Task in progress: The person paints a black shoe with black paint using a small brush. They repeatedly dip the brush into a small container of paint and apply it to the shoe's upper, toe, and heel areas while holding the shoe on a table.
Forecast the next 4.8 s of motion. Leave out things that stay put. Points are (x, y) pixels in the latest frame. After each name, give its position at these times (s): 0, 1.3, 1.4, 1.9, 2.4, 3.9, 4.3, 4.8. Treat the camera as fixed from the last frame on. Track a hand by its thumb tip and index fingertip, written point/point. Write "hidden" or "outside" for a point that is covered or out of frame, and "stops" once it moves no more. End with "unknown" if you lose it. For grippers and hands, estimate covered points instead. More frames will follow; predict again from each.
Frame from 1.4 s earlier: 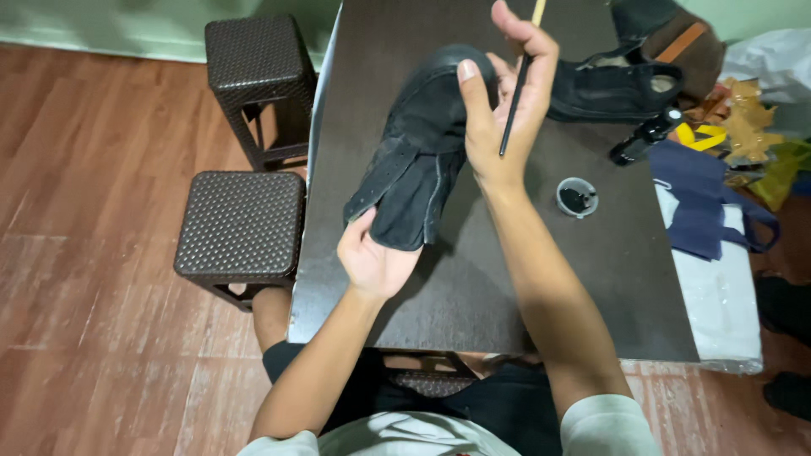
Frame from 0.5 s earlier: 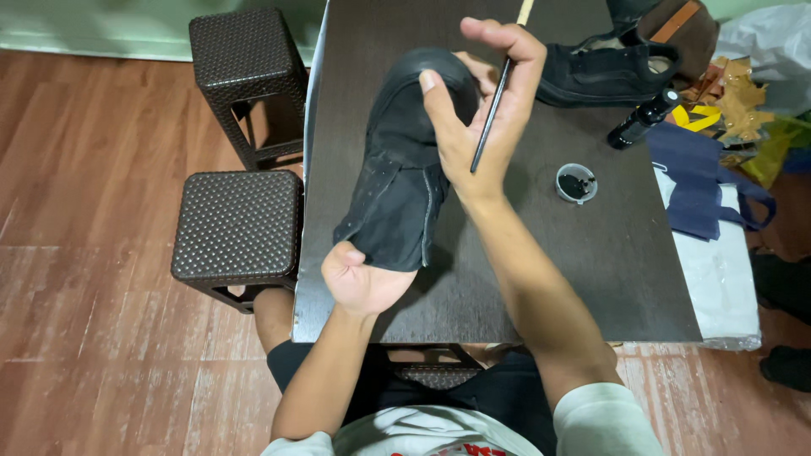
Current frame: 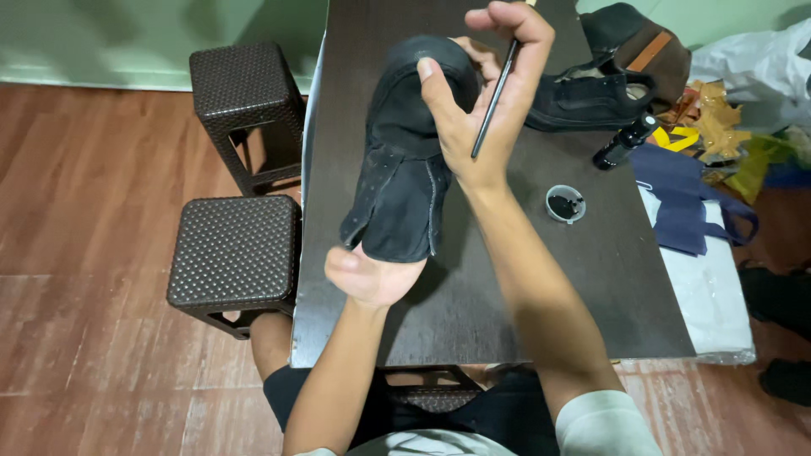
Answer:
black laceless sneaker: (405, 146) (426, 171) (416, 169) (396, 167) (398, 169) (458, 171) stops
thin black paintbrush: (499, 81) (693, 184) (695, 187) (624, 186) (623, 185) (538, 260) (532, 264) (532, 268)
left hand: (359, 257)/(401, 191) (299, 241)/(398, 209) (292, 241)/(384, 192) (322, 224)/(412, 176) (316, 229)/(402, 174) (345, 251)/(410, 203) stops
right hand: (430, 61)/(492, 15) (691, 171)/(670, 181) (664, 190)/(676, 188) (593, 197)/(599, 189) (593, 196)/(598, 188) (494, 267)/(511, 264) (485, 270)/(501, 268) (490, 275)/(499, 270)

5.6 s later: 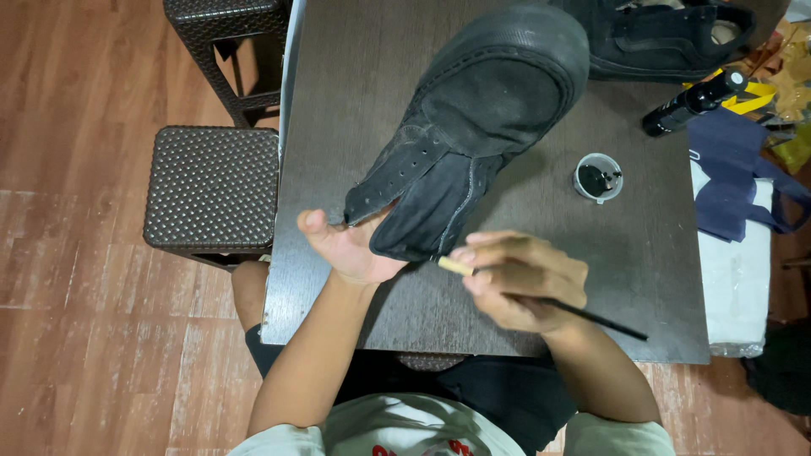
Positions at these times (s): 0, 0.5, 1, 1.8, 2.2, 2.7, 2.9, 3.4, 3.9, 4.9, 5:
black laceless sneaker: (464, 133) (456, 127) (454, 129) (451, 126) (452, 123) (450, 122) (447, 121) (445, 122) (414, 110) (430, 121) (441, 126)
thin black paintbrush: (526, 290) (523, 292) (527, 306) (515, 304) (525, 291) (541, 278) (520, 300) (516, 295) (695, 165) (721, 154) (738, 160)
left hand: (314, 222)/(401, 172) (308, 226)/(389, 182) (306, 218)/(392, 170) (301, 214)/(391, 165) (299, 211)/(391, 160) (301, 215)/(393, 160) (301, 214)/(391, 161) (298, 213)/(391, 159) (281, 201)/(355, 124) (279, 199)/(378, 147) (285, 201)/(387, 157)
right hand: (474, 272)/(469, 280) (466, 277)/(473, 285) (476, 294)/(476, 300) (476, 279)/(460, 273) (479, 270)/(476, 260) (498, 259)/(490, 262) (479, 269)/(474, 286) (472, 273)/(471, 277) (661, 160)/(671, 161) (675, 140)/(685, 144) (702, 139)/(721, 147)

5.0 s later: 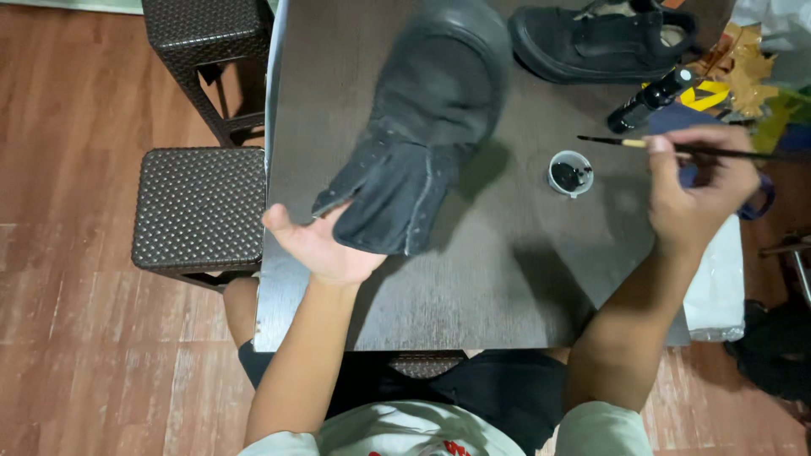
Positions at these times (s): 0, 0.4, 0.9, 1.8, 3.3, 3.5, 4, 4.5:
black laceless sneaker: (418, 129) (467, 166) (468, 165) (463, 163) (475, 170) (438, 183) (401, 240) (411, 236)
thin black paintbrush: (691, 148) (689, 235) (569, 262) (556, 284) (589, 236) (581, 217) (555, 164) (588, 178)
left hand: (274, 206)/(369, 160) (313, 229)/(405, 195) (310, 239)/(401, 194) (309, 240)/(400, 194) (376, 221)/(429, 185) (355, 227)/(393, 186) (332, 182)/(358, 226) (414, 151)/(414, 164)
right hand: (658, 130)/(675, 137) (667, 235)/(692, 228) (508, 253)/(517, 261) (512, 254)/(511, 276) (566, 232)/(581, 235) (543, 217)/(561, 214) (541, 162)/(552, 157) (571, 185)/(590, 177)

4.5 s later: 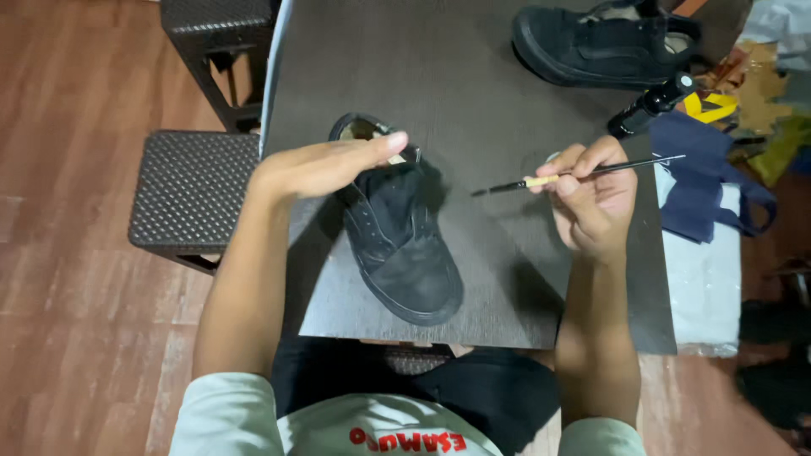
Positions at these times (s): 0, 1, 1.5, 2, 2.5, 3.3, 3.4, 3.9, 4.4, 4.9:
black laceless sneaker: (397, 225) (389, 220) (389, 219) (391, 220) (384, 223) (376, 226) (377, 225) (372, 224) (381, 221) (392, 216)
thin black paintbrush: (577, 175) (532, 204) (516, 205) (480, 219) (513, 208) (488, 215) (506, 209) (520, 225) (528, 200) (505, 227)
left hand: (401, 136)/(406, 155) (394, 187)/(406, 200) (393, 179)/(384, 215) (392, 180)/(399, 210) (395, 181)/(361, 199) (393, 179)/(358, 186) (394, 179)/(359, 192) (388, 177)/(359, 182) (390, 177)/(370, 188) (396, 181)/(372, 214)
right hand: (560, 181)/(579, 175) (477, 213)/(497, 214) (469, 202)/(477, 208) (437, 227)/(440, 235) (480, 214)/(477, 212) (463, 225)/(469, 226) (482, 215)/(486, 215) (528, 230)/(519, 217) (507, 191)/(514, 181) (451, 242)/(459, 240)

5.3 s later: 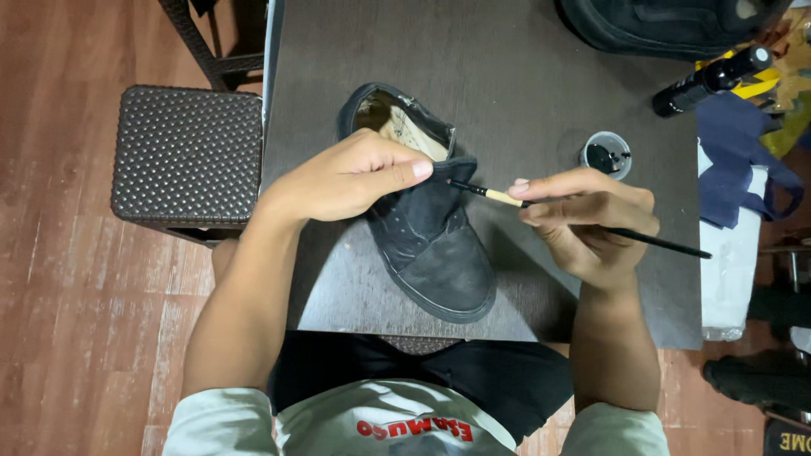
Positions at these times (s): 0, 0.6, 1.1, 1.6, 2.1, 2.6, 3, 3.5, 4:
black laceless sneaker: (418, 210) (418, 212) (420, 212) (428, 210) (434, 213) (429, 218) (433, 223) (426, 215) (430, 222)
thin black paintbrush: (577, 218) (594, 209) (595, 206) (572, 225) (566, 224) (633, 191) (765, 145) (715, 148) (696, 141)
left hand: (424, 167)/(395, 204) (408, 172)/(425, 188) (402, 167)/(425, 176) (417, 168)/(443, 182) (423, 155)/(450, 171) (426, 190)/(437, 179) (417, 188)/(353, 203) (398, 170)/(347, 186) (419, 162)/(367, 175)
right hand: (508, 209)/(518, 215) (520, 201)/(531, 207) (523, 193)/(528, 202) (511, 228)/(517, 239) (509, 221)/(512, 234) (579, 178)/(593, 187) (721, 120)/(745, 134) (676, 147)/(686, 153) (656, 144)/(664, 145)

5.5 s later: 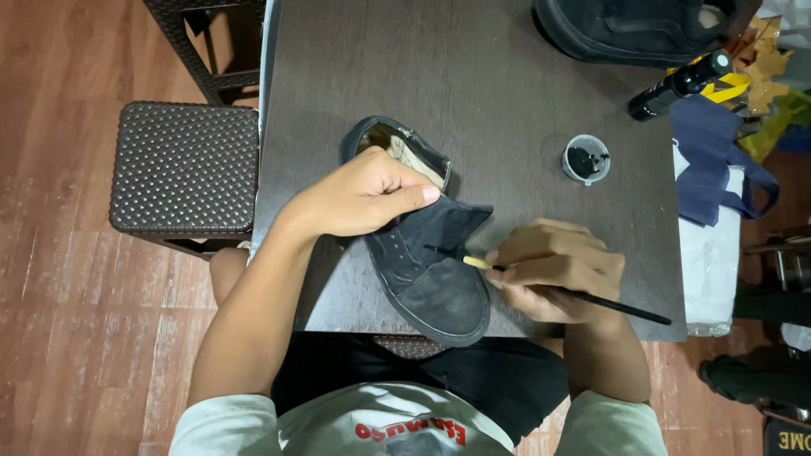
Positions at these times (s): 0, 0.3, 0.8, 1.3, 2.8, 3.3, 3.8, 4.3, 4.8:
black laceless sneaker: (418, 237) (418, 236) (418, 236) (419, 237) (433, 248) (425, 241) (427, 241) (420, 243) (418, 239)
thin black paintbrush: (547, 284) (556, 279) (553, 282) (523, 292) (759, 159) (688, 140) (666, 136) (739, 177) (601, 235)
left hand: (431, 190)/(405, 223) (433, 192)/(403, 223) (431, 190)/(403, 225) (428, 192)/(405, 225) (428, 199)/(423, 229) (406, 197)/(427, 205) (409, 195)/(429, 196) (423, 193)/(459, 199) (425, 193)/(463, 195)
right hand: (484, 270)/(498, 284) (505, 263)/(515, 273) (499, 270)/(501, 275) (474, 282)/(481, 291) (718, 137)/(757, 162) (654, 139)/(666, 141) (635, 138)/(642, 140) (723, 155)/(739, 164) (531, 227)/(562, 244)

